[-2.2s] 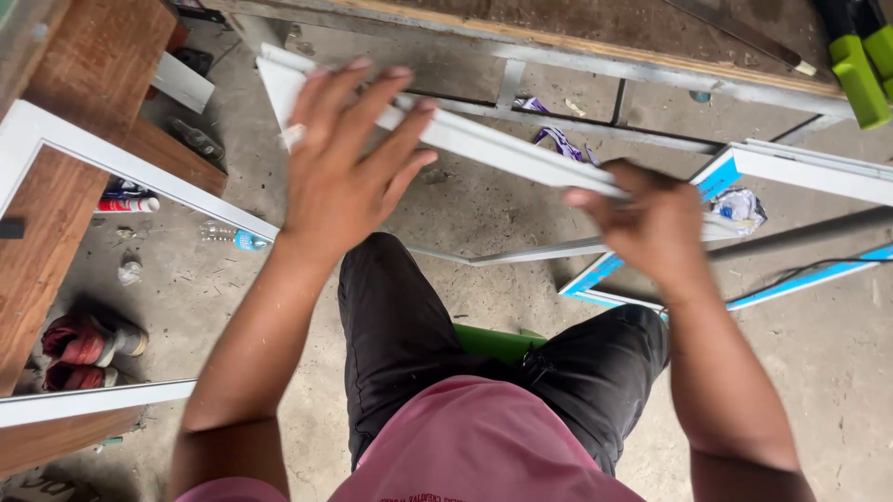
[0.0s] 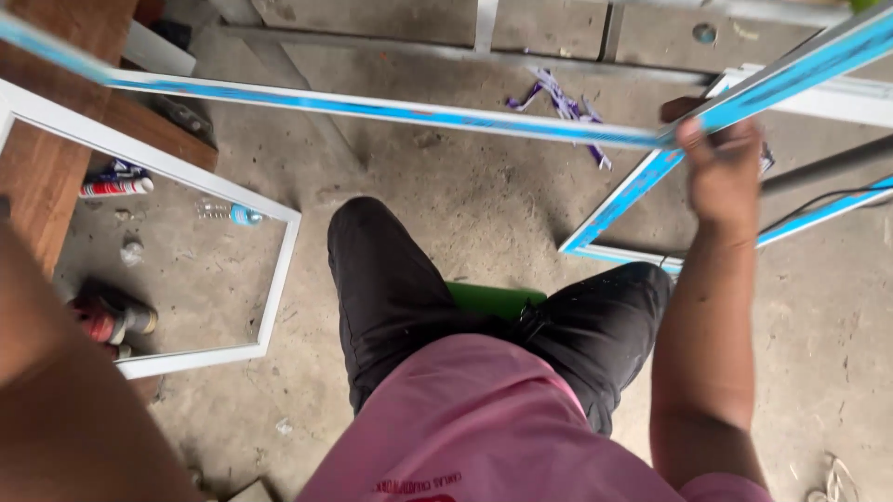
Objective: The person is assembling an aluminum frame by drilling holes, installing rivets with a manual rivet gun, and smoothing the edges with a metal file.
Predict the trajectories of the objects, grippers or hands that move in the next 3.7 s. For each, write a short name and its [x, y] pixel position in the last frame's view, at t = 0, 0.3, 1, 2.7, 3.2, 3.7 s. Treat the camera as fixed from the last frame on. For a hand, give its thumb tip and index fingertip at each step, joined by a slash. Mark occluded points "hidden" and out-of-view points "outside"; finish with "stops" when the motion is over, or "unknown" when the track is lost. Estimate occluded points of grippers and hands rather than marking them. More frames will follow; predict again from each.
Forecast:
white aluminum frame with blue film and a roller: [405, 98] [456, 120] [402, 155] [415, 171] [421, 156] [414, 157]
right hand: [683, 118]/[681, 111] [780, 78]/[804, 70] [503, 147]/[534, 126] [639, 226]/[629, 215] unknown

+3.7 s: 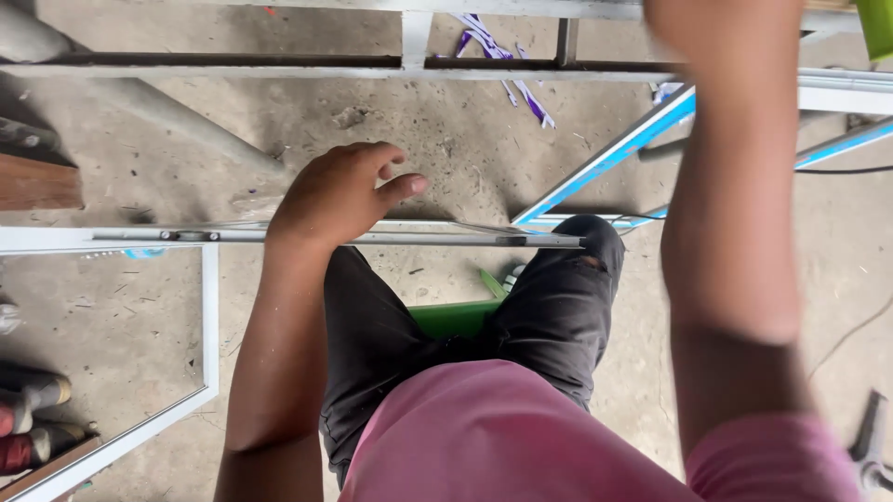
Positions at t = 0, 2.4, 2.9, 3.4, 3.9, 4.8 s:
white aluminum frame with blue film and a roller: [349, 234] [371, 258] [376, 263] [361, 250] [364, 266] [351, 280]
flat metal file: hidden [520, 193] [542, 204] [637, 235] [782, 349] [624, 287]
right hand: [658, 20]/[643, 61] [540, 232]/[562, 226] [550, 243]/[564, 234] [650, 341]/[654, 286] outside/[828, 353] [715, 345]/[603, 300]

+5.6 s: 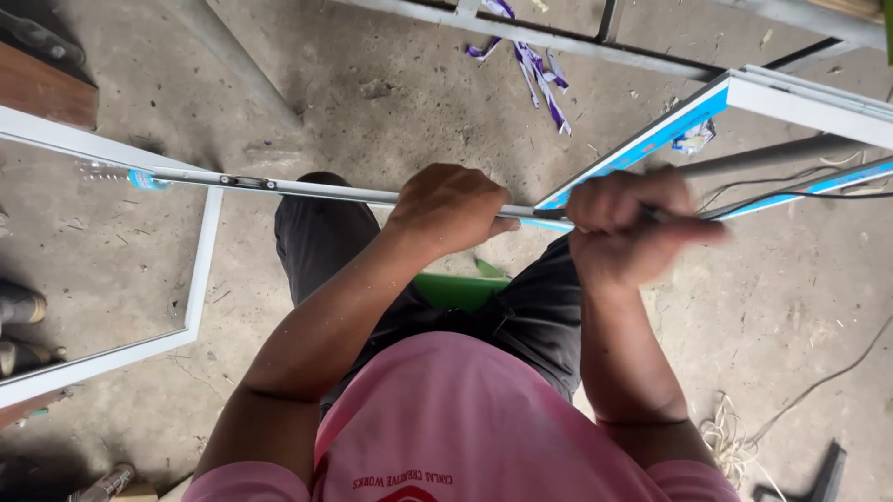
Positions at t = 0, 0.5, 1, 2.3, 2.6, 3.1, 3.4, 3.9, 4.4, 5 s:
white aluminum frame with blue film and a roller: [370, 199] [372, 192] [367, 199] [373, 196] [375, 193] [373, 193] [376, 191] [380, 189] [385, 189] [387, 193]
flat metal file: [628, 215] [626, 205] [615, 205] [648, 199] [652, 197] [696, 218] [682, 208] [691, 189] [694, 197] [710, 205]
right hand: [727, 238]/[623, 215] [717, 225]/[625, 209] [706, 214]/[620, 211] [759, 218]/[656, 200] [764, 218]/[661, 208] [804, 240]/[688, 214] [769, 232]/[666, 214] [813, 213]/[696, 200] [818, 217]/[697, 204] [834, 225]/[701, 206]

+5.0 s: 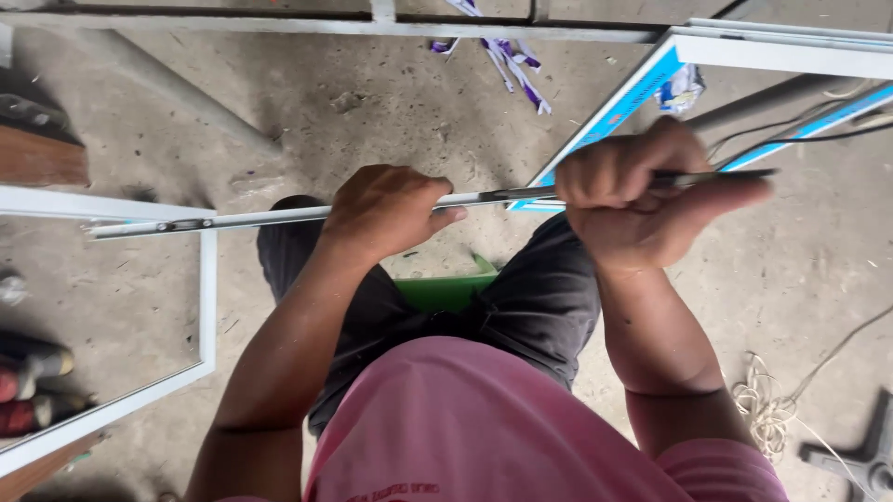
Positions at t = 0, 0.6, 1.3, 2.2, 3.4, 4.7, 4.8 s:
white aluminum frame with blue film and a roller: [342, 212] [339, 217] [339, 220] [340, 208] [328, 215] [370, 248] [370, 249]
flat metal file: [628, 183] [562, 171] [584, 175] [603, 159] [577, 180] [686, 269] [628, 300]
left hand: [467, 214]/[442, 202] [469, 218]/[442, 209] [461, 228]/[451, 211] [459, 206]/[450, 190] [461, 210]/[452, 200] [466, 278]/[450, 265] [464, 279]/[452, 270]
right hand: [745, 188]/[625, 183] [636, 167]/[560, 174] [685, 171]/[583, 177] [691, 168]/[585, 163] [670, 179]/[570, 175] [785, 327]/[776, 338] [711, 351]/[689, 335]

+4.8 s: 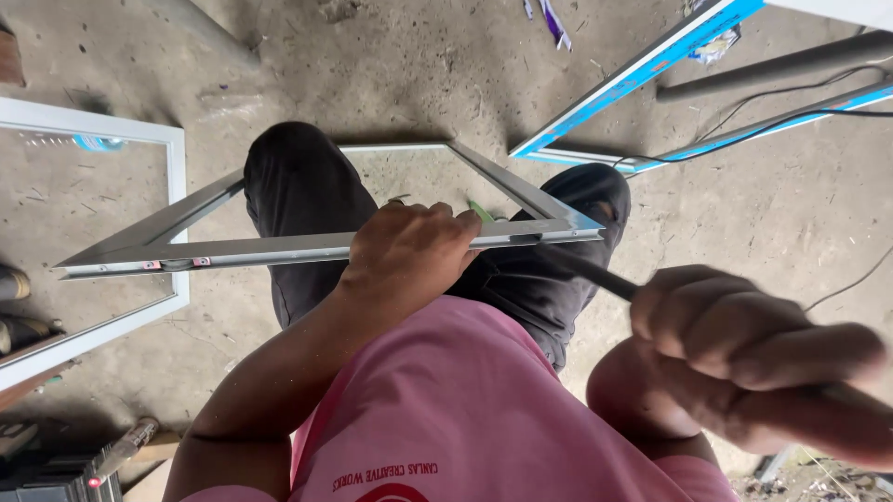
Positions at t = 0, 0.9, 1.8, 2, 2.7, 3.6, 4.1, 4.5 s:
flat metal file: [698, 323] [598, 304] [688, 322] [694, 307] [759, 321] [665, 295] [667, 298] [689, 303]
right hand: [812, 411]/[771, 377] [662, 322]/[625, 323] [828, 438]/[710, 356] [795, 378]/[715, 327] [881, 444]/[846, 396] [778, 383]/[686, 327] [784, 379]/[675, 323] [798, 387]/[687, 326]

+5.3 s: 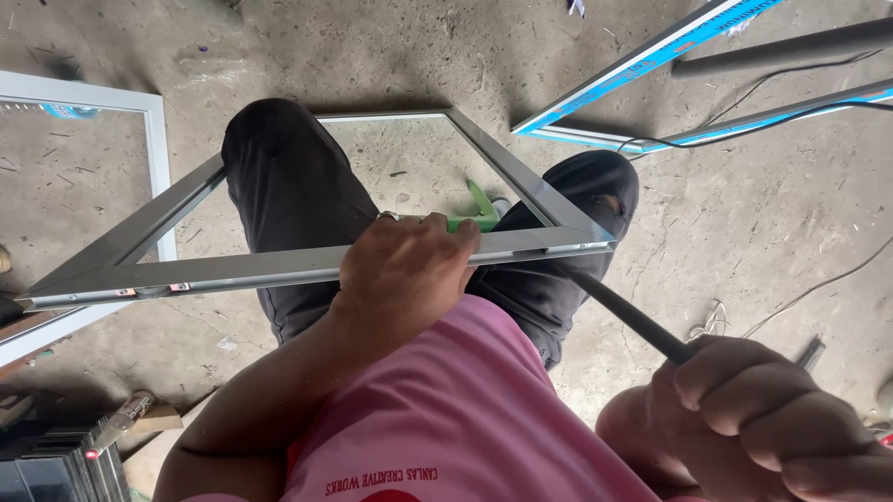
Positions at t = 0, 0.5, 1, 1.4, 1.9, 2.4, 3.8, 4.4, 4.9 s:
white aluminum frame with blue film and a roller: [356, 199] [357, 196] [359, 196] [346, 198] [336, 193] [335, 198] [345, 198] [345, 185] [345, 195]
flat metal file: [705, 370] [704, 357] [632, 345] [649, 391] [643, 368] [634, 397] [621, 347] [652, 377] [650, 355]
left hand: [460, 249]/[453, 247] [460, 242]/[455, 241] [478, 242]/[464, 223] [480, 235]/[463, 219] [482, 227]/[471, 217] [482, 225]/[466, 218] [480, 232]/[465, 221] [480, 232]/[464, 213] [477, 224]/[452, 203]
right hand: [819, 474]/[794, 482] [835, 482]/[715, 404] [724, 387]/[655, 357] outside/[628, 398] [732, 466]/[613, 368] outside/[648, 411] [671, 429]/[623, 366] [751, 491]/[632, 376] [734, 417]/[631, 369]

